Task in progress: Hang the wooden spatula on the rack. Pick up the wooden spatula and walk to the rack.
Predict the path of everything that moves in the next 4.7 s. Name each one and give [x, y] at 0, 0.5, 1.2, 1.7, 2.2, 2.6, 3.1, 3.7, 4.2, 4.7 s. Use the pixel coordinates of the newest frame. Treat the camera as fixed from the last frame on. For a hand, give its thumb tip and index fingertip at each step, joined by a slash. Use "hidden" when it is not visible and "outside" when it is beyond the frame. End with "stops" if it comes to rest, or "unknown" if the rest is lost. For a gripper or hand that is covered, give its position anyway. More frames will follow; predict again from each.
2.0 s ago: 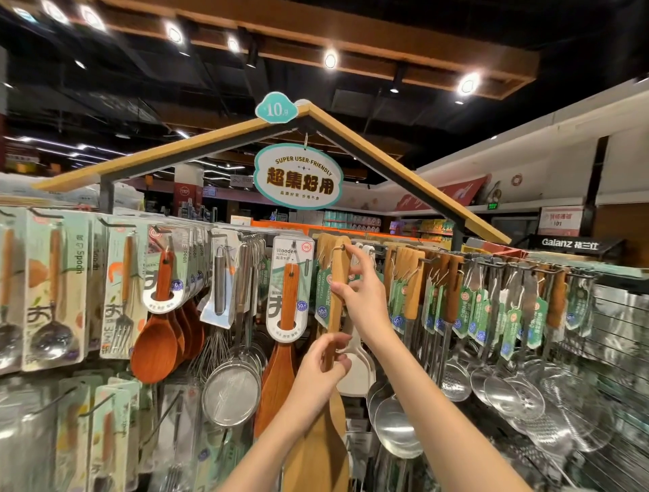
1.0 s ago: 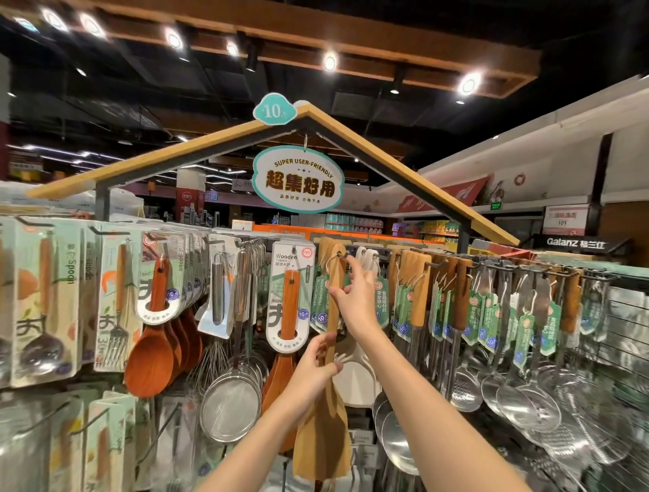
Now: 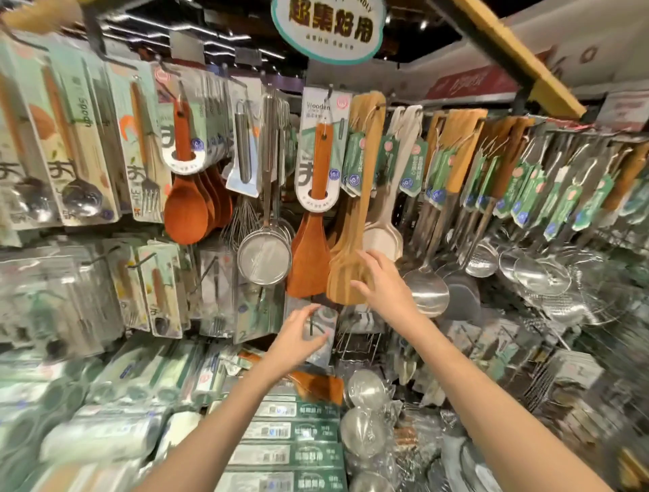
reddish wooden spatula with card label: [294, 376] [294, 376] [294, 376] [291, 378] [277, 382] [263, 394] [246, 405] [273, 378] [310, 307] [332, 240]
light wood-grain spatula: hidden hidden hidden hidden [177, 385] [155, 374] [208, 399] [209, 391] [261, 321] [302, 267]
left hand: [329, 331]/[320, 302] [286, 407]/[280, 376] [255, 406]/[257, 396] [256, 406]/[258, 397] [258, 403]/[251, 401] [256, 401]/[246, 397] [228, 400]/[229, 387] [226, 390]/[229, 393] [275, 328]/[277, 331] [328, 263]/[323, 261]
right hand: [350, 280]/[358, 249] [304, 385]/[309, 352] [275, 399]/[278, 373] [281, 385]/[285, 367] [278, 385]/[269, 367] [259, 400]/[250, 384] [238, 414]/[236, 389] [255, 354]/[259, 340] [307, 276]/[311, 257] [333, 189]/[354, 163]

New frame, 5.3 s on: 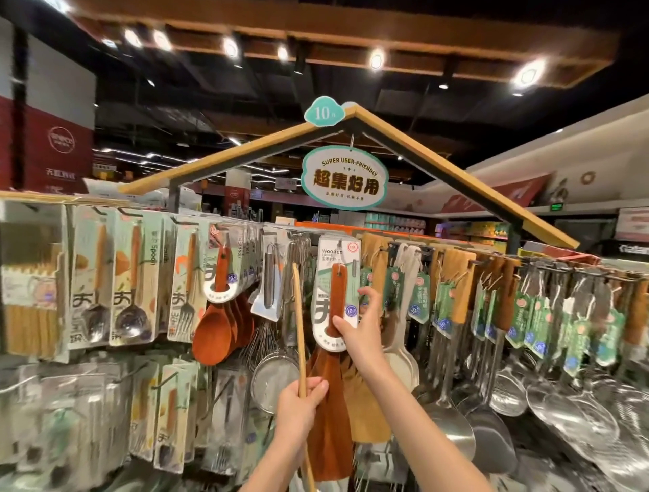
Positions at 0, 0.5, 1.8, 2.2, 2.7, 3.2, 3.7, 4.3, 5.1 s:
reddish wooden spatula with card label: [332, 362] [331, 347] [330, 339] stops
light wood-grain spatula: [302, 385] [293, 384] [375, 380] [374, 368] [372, 354] [377, 341] [370, 360] stops
left hand: [325, 382]/[323, 382] [304, 371]/[305, 368] [386, 350]/[398, 352] [384, 355]/[379, 333] [376, 365]/[371, 326] [360, 424]/[352, 392] outside outside outside
right hand: [337, 318]/[354, 292] [337, 312]/[340, 296] [374, 299]/[389, 252] [374, 298]/[386, 258] [377, 292]/[386, 252] [374, 349]/[378, 320] outside/[305, 473] outside outside

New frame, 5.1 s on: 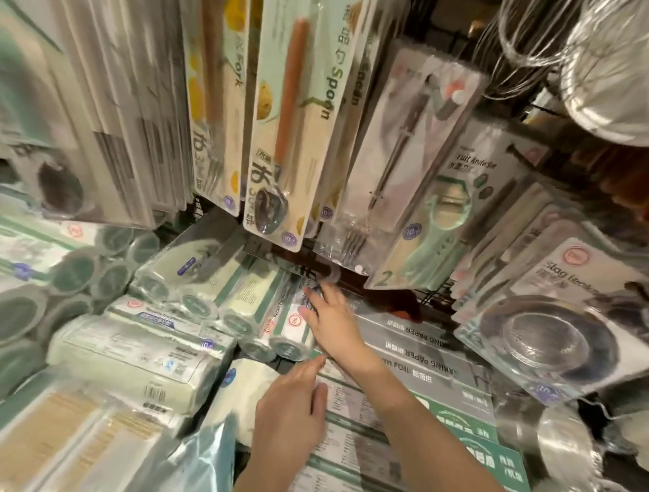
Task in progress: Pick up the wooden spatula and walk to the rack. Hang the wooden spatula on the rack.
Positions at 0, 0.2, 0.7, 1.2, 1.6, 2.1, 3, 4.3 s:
dark red wooden spatula with card label: [340, 284] [334, 280] [354, 303] [347, 365] [332, 360] hidden hidden hidden
left hand: [321, 374]/[323, 342] [322, 374]/[323, 341] [323, 372]/[325, 366] [281, 349]/[286, 348] [224, 292]/[228, 285] unknown
right hand: [300, 306]/[305, 286] [295, 296]/[303, 277] [324, 332]/[323, 307] [316, 423]/[313, 372] [329, 443]/[340, 355] unknown

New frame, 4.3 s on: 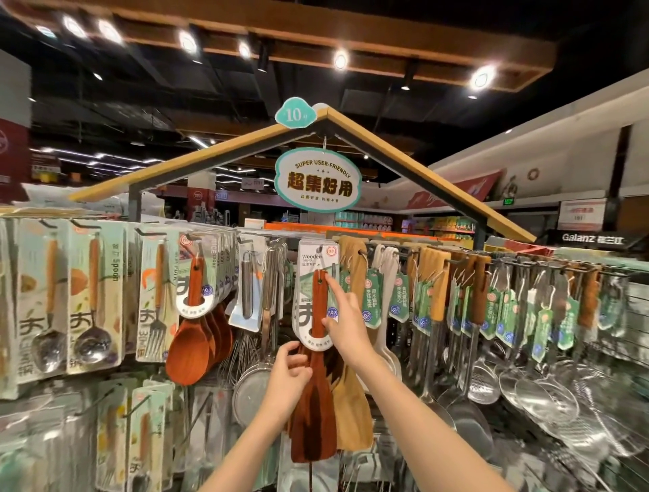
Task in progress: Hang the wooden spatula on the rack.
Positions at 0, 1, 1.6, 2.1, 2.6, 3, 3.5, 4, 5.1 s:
light wood-grain spatula: [351, 370] [351, 370] [351, 370] [358, 339] [355, 337] [358, 337] [354, 338] stops
dark red wooden spatula with card label: [316, 360] [311, 347] stops
left hand: [308, 371]/[299, 346] [317, 303]/[305, 256] [312, 329]/[308, 303] [352, 376]/[336, 341] [352, 363]/[343, 345] [349, 380]/[332, 347] [341, 406]/[334, 364] [341, 408]/[338, 368] [409, 409]/[409, 368]
right hand: [324, 318]/[325, 271] [317, 295]/[326, 252] [336, 301]/[337, 275] [351, 284]/[369, 244] [350, 281]/[362, 249] [363, 295]/[364, 262] [386, 298]/[396, 257] [384, 302]/[394, 254] [441, 331]/[438, 284]

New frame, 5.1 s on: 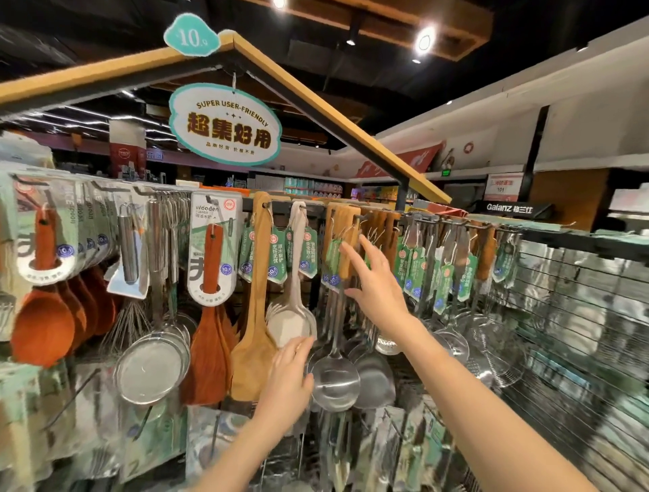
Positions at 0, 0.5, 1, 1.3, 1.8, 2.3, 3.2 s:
left hand: [312, 368]/[315, 328] [361, 279]/[361, 235] [346, 267]/[352, 222] [344, 268]/[351, 222] [340, 298]/[346, 253] [349, 309]/[328, 267] [331, 352]/[308, 324]
right hand: [348, 290]/[347, 241] [380, 281]/[391, 229] [376, 284]/[390, 226] [382, 283]/[390, 225] [378, 274]/[395, 222] [372, 294]/[397, 255] [366, 356]/[381, 321]

